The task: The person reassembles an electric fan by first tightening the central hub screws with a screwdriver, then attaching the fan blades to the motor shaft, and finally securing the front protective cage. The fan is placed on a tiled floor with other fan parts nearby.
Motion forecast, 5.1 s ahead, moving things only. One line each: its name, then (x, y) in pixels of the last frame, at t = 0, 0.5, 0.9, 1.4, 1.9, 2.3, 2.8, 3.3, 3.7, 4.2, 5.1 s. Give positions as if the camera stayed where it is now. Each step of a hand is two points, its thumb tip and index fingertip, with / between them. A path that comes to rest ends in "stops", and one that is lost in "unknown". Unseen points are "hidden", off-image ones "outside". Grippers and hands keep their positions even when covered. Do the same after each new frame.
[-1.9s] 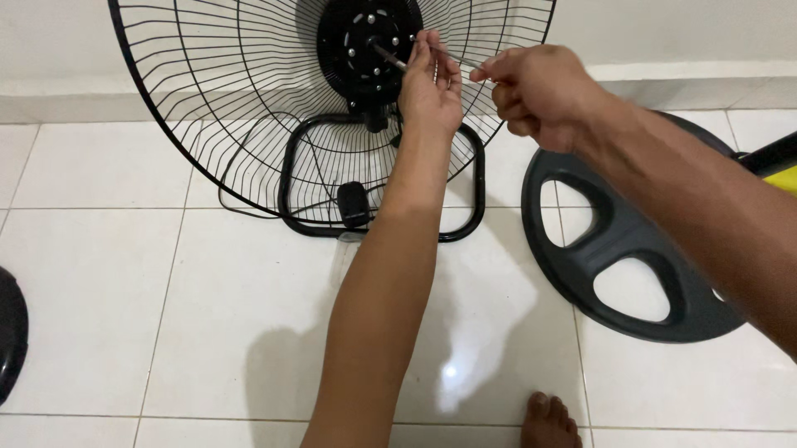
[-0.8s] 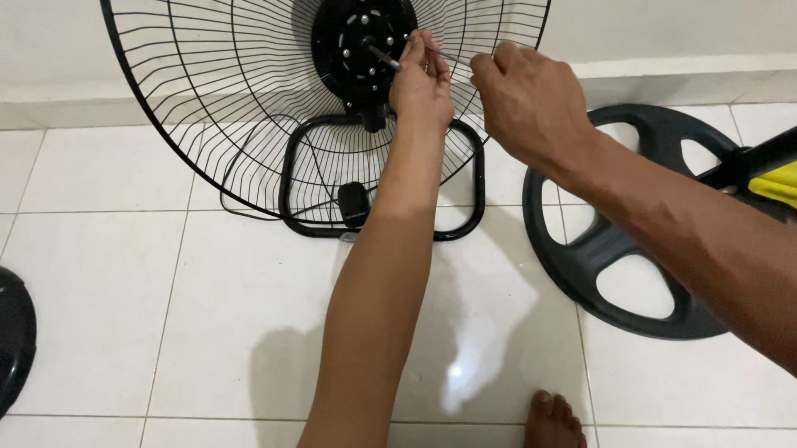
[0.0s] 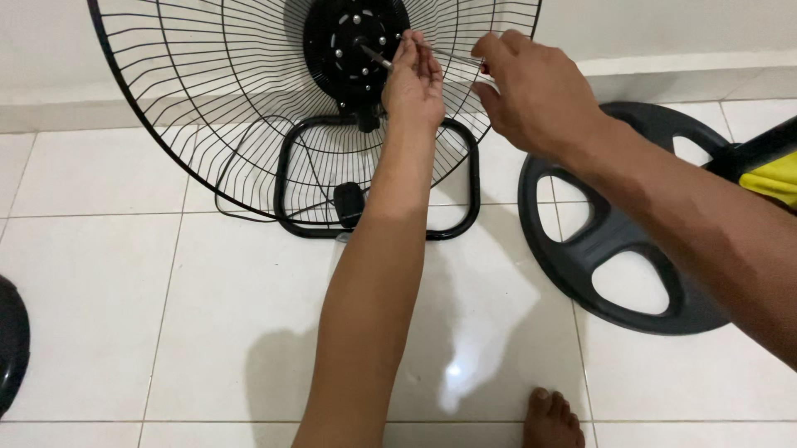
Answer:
orange-handled screwdriver: (473, 63) (472, 74) (471, 71) (469, 78) (480, 72) (485, 176) (473, 221) (488, 217) (474, 217) (460, 209) (388, 90)
small silver screw: (398, 36) (401, 40) (400, 40) (398, 37) (393, 53) stops
left hand: (407, 41)/(411, 31) (409, 44)/(412, 35) (409, 43)/(412, 33) (409, 46)/(412, 37) (415, 51)/(420, 46) (410, 205)/(412, 208) (409, 274)/(407, 267) (344, 263)/(348, 251) (352, 264)/(353, 263) (348, 294)/(347, 282) (346, 106)/(359, 120)
right hand: (473, 81)/(481, 54) (476, 86)/(485, 75) (470, 82)/(480, 61) (463, 93)/(478, 80) (487, 77)/(496, 88) (497, 182)/(508, 178) (483, 227)/(482, 217) (499, 222)/(506, 217) (483, 223)/(490, 215) (459, 215)/(469, 211) (353, 110)/(354, 107)

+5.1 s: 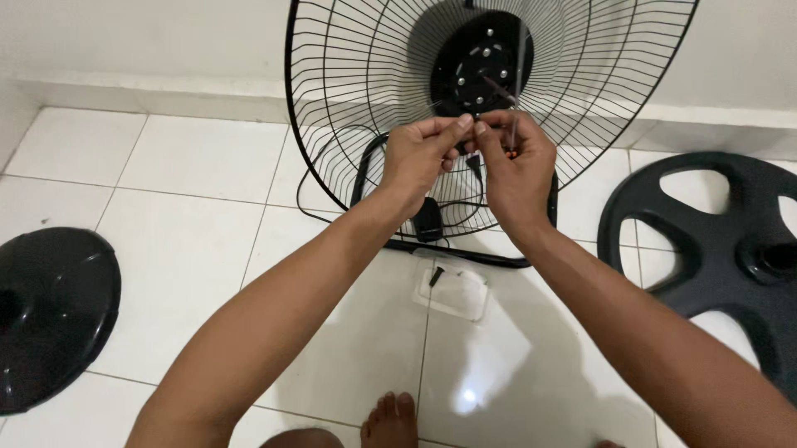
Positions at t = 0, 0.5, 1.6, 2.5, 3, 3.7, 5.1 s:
orange-handled screwdriver: (517, 106) (493, 96) (453, 73) (481, 79) (484, 90) (468, 138) (497, 143)
small silver screw: (473, 121) (450, 116) (436, 108) (445, 86) (445, 86) (438, 84) (435, 86)
left hand: (466, 117)/(473, 131) (445, 111)/(444, 136) (428, 110)/(428, 103) (438, 94)/(438, 82) (437, 93)/(440, 82) (434, 99)/(434, 86) (431, 93)/(430, 85)
right hand: (479, 121)/(477, 119) (452, 123)/(450, 119) (442, 86)/(442, 82) (447, 85)/(445, 92) (448, 90)/(448, 105) (440, 159)/(449, 171) (511, 170)/(522, 162)

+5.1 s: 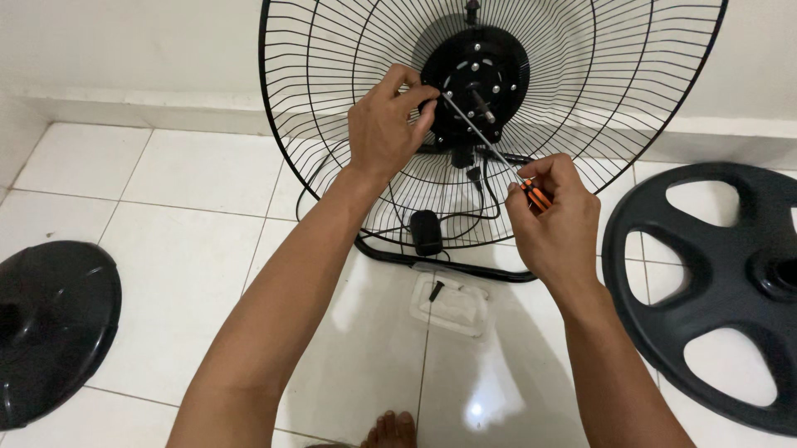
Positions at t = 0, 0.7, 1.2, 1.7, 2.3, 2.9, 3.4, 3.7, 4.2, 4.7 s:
orange-handled screwdriver: (501, 157) (490, 155) (494, 156) (490, 152) (486, 147) (481, 135) (483, 133) (479, 142) (467, 148) (472, 151)
left hand: (434, 105)/(432, 98) (434, 105)/(434, 96) (434, 105)/(432, 96) (433, 106)/(431, 96) (432, 105)/(430, 96) (434, 105)/(430, 95) (432, 106)/(427, 95) (431, 105)/(426, 96) (430, 106)/(427, 96) (426, 106)/(418, 91)
right hand: (514, 184)/(526, 176) (497, 170)/(504, 170) (503, 155)/(506, 170) (500, 152)/(505, 173) (485, 172)/(510, 151) (482, 144)/(498, 138) (487, 139)/(517, 149) (480, 146)/(505, 160) (466, 161)/(488, 164) (474, 159)/(501, 176)

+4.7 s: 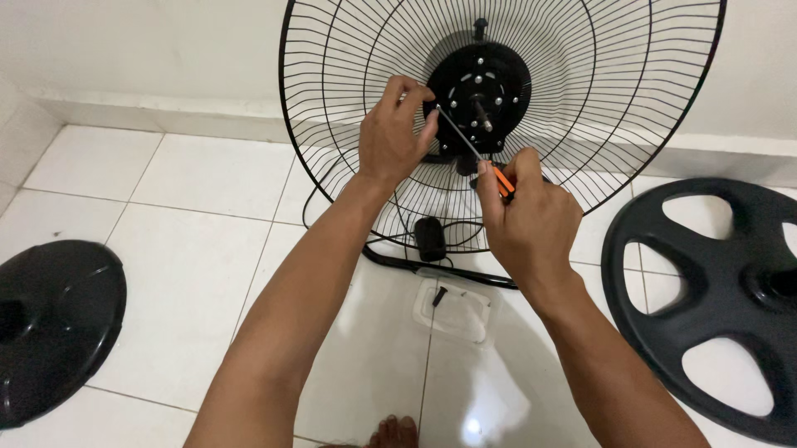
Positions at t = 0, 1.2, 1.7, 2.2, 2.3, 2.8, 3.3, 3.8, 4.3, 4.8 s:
orange-handled screwdriver: (479, 157) (445, 166) (441, 161) (478, 162) (479, 164) (478, 160) (476, 164) (463, 167) stops
small silver screw: (437, 107) (446, 108) (446, 108) (453, 107) (458, 105) (444, 105) (447, 107) stops
left hand: (436, 115)/(428, 100) (447, 170)/(456, 177) (445, 170)/(456, 173) (455, 128)/(465, 132) (453, 129)/(464, 123) (451, 120)/(456, 122) (443, 123)/(454, 117) (442, 121)/(449, 117) (444, 119)/(450, 117) (445, 112)/(448, 116)
right hand: (481, 165)/(506, 181) (501, 131)/(521, 147) (476, 188)/(482, 152) (487, 205)/(503, 208) (487, 214)/(491, 199) (484, 194)/(519, 197) (498, 211)/(488, 192) (489, 217)/(469, 201) (482, 210)/(473, 200) (474, 215)/(468, 200)

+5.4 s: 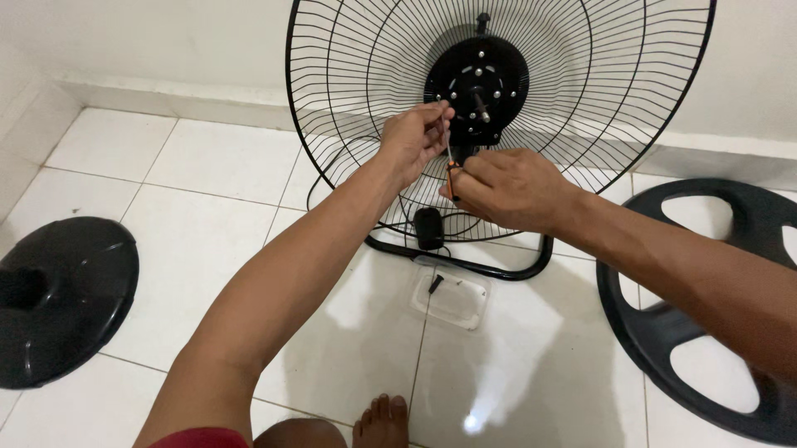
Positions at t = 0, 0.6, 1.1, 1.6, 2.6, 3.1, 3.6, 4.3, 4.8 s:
right hand: (442, 196)/(468, 187) (443, 189)/(468, 185) (447, 198)/(458, 175) (449, 196)/(464, 186) (455, 178)/(463, 170) (453, 188)/(468, 176) (455, 176)/(471, 176) (458, 190)/(445, 175) (453, 189)/(438, 179)

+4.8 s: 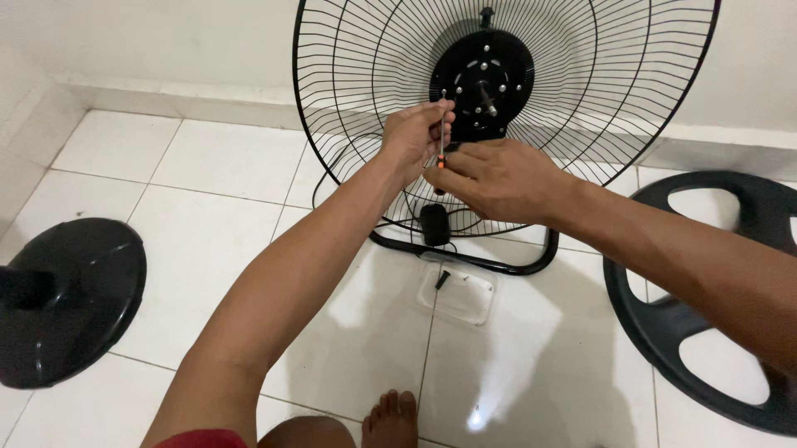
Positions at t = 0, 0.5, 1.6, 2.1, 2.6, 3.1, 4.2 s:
right hand: (453, 185)/(437, 175) (461, 184)/(443, 171) (444, 173)/(450, 162) (439, 181)/(463, 177) (443, 186)/(461, 171) (447, 183)/(452, 163) (442, 193)/(453, 179)

